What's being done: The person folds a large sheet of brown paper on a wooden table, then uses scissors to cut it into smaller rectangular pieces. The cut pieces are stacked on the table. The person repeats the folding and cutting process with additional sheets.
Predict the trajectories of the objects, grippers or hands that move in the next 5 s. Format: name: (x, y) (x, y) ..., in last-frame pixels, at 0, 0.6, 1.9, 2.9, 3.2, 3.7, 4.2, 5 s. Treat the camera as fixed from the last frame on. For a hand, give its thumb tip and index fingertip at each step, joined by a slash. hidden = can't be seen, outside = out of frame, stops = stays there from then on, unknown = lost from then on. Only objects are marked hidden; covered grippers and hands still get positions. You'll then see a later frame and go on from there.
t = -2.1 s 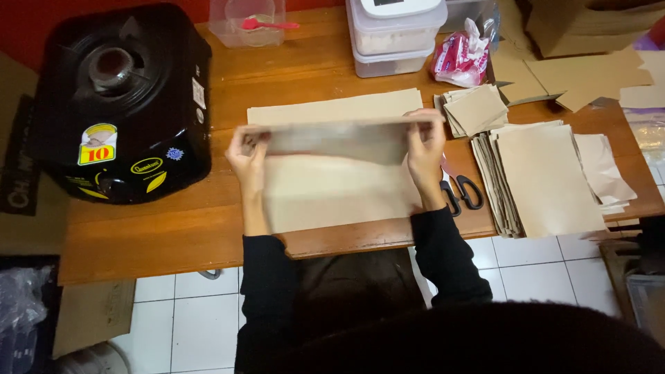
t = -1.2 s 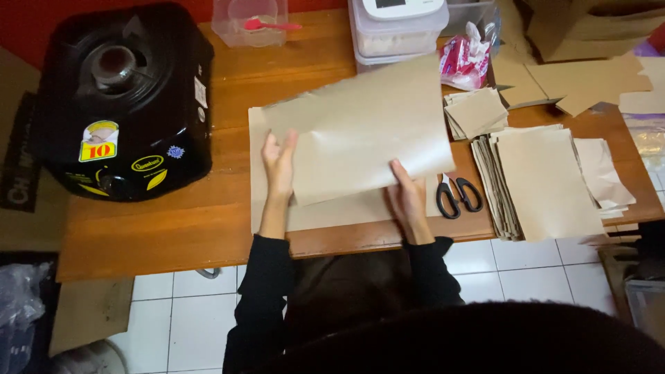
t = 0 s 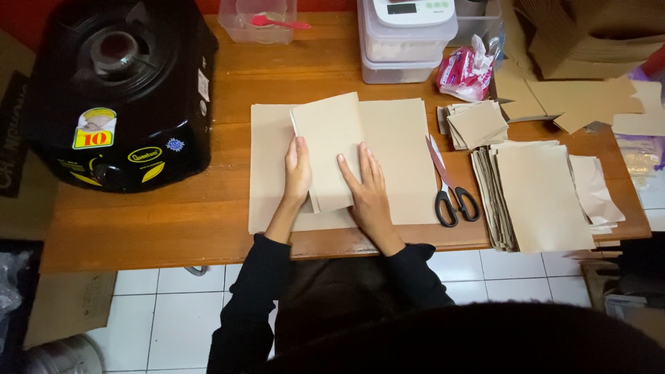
brown paper sheets: (331, 152) (330, 151) (336, 156) (340, 160) (336, 158) (347, 167) (350, 175) (315, 143)
left hand: (302, 137)/(306, 122) (313, 138)/(310, 123) (316, 139)/(317, 127) (315, 142)/(318, 136) (313, 140)/(317, 132) (329, 144)/(323, 132) (338, 145)/(328, 136) (285, 131)/(282, 125)
right hand: (358, 189)/(337, 158) (350, 191)/(329, 161) (358, 150)/(363, 140) (358, 155)/(350, 164) (364, 157)/(358, 153) (370, 139)/(364, 145) (387, 129)/(376, 137) (349, 166)/(346, 170)

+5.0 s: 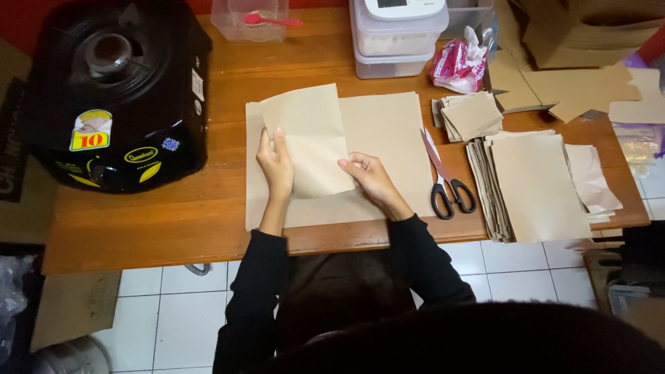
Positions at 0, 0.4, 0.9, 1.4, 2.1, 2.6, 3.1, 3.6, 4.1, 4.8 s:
brown paper sheets: (310, 141) (317, 134) (302, 123) (308, 128) (295, 127) (295, 128) (294, 128) (292, 129) (292, 130) (297, 133)
black-handled scissors: (443, 177) (443, 177) (441, 177) (439, 185) (366, 209) (364, 201) (361, 196) stops
left hand: (280, 130)/(276, 124) (309, 131)/(296, 128) (304, 131)/(286, 125) (307, 138)/(292, 131) (293, 132)/(290, 124) (299, 137)/(287, 122) (303, 141)/(289, 123) (299, 140)/(288, 121) (301, 142)/(288, 123) (305, 144)/(291, 125)
right hand: (345, 164)/(342, 167) (356, 152)/(355, 158) (451, 196)/(468, 191) (436, 205)/(457, 205) (368, 244)/(363, 248) (380, 223)/(358, 236) (375, 215)/(357, 227) (365, 216)/(366, 234) (359, 220)/(367, 235) (355, 217)/(366, 232)

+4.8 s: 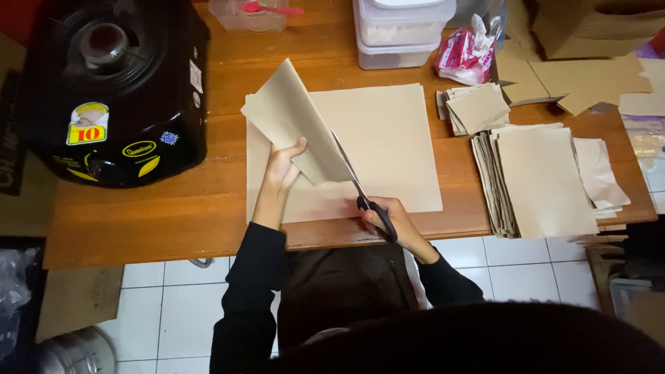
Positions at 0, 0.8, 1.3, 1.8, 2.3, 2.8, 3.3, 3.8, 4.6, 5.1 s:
brown paper sheets: (298, 125) (309, 131) (307, 131) (312, 135) (321, 136) (343, 165) (343, 172) (352, 180) (356, 190) (354, 195)
black-handled scissors: (359, 189) (363, 190) (356, 190) (361, 186) (373, 173) (381, 178) (376, 178) (370, 175) (360, 170) (355, 165)
left hand: (306, 137)/(291, 117) (315, 146)/(304, 125) (314, 146)/(304, 126) (319, 150)/(310, 129) (303, 111)/(258, 77) (323, 139)/(319, 136) (327, 144)/(322, 143) (334, 154)/(331, 151) (339, 157)/(336, 153) (340, 156)/(334, 154)
right hand: (357, 211)/(368, 227) (357, 207)/(363, 220) (347, 205)/(357, 221) (348, 203)/(361, 219) (366, 192)/(387, 199) (385, 200)/(404, 200) (377, 200)/(400, 204) (370, 182)/(393, 198) (361, 185)/(385, 195) (352, 183)/(380, 190)

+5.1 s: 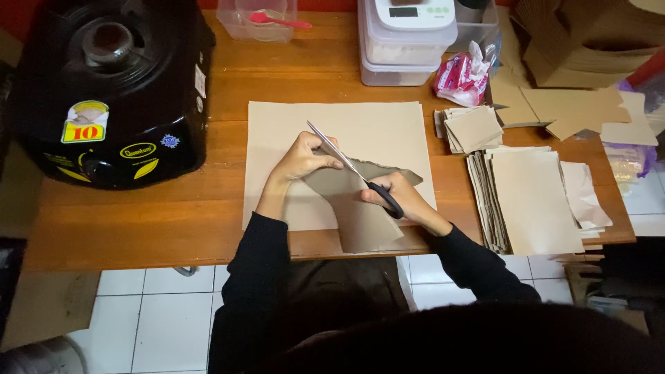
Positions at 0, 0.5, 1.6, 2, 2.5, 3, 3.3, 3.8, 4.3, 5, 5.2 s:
brown paper sheets: (357, 206) (357, 214) (336, 168) (328, 157) (337, 129) (336, 125) (335, 120) (340, 134) (340, 135) (352, 139) (347, 132)
black-handled scissors: (361, 177) (366, 173) (415, 179) stops
left hand: (345, 167)/(339, 165) (361, 182)/(360, 177) (319, 145)/(311, 144) (296, 121)/(300, 112) (309, 111)/(318, 107) (311, 105)/(303, 105) (324, 114)/(314, 115) (314, 104)/(317, 112) (307, 116)/(305, 104) (323, 128)/(314, 117) (315, 121)/(320, 128)
right hand: (357, 194)/(383, 202) (369, 192)/(381, 201) (352, 176)/(359, 147) (351, 149)/(358, 147) (368, 131)/(375, 139) (369, 138)/(362, 136) (326, 149)/(330, 137) (372, 129)/(377, 118) (369, 130)/(378, 116) (375, 129)/(385, 123) (364, 127)/(388, 118)

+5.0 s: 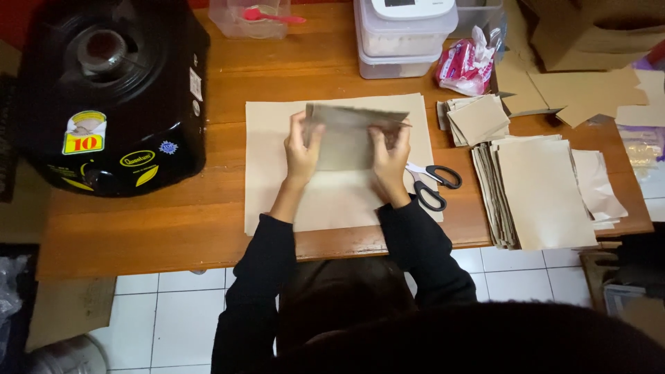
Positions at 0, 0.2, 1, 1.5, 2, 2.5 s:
brown paper sheets: (351, 136) (346, 129) (432, 159) (549, 185) (554, 194) (554, 194)
black-handled scissors: (416, 171) (416, 171) (416, 171) (416, 171) (414, 166) (450, 177)
left hand: (320, 126)/(310, 115) (313, 119)/(318, 126) (413, 171)/(386, 151) (501, 192)/(507, 178) (387, 172)/(392, 153) (325, 184)/(321, 164)
right hand: (373, 125)/(384, 119) (363, 123)/(387, 112) (457, 163)/(484, 134) (580, 180)/(604, 161) (417, 177)/(424, 163) (456, 190)/(458, 183)

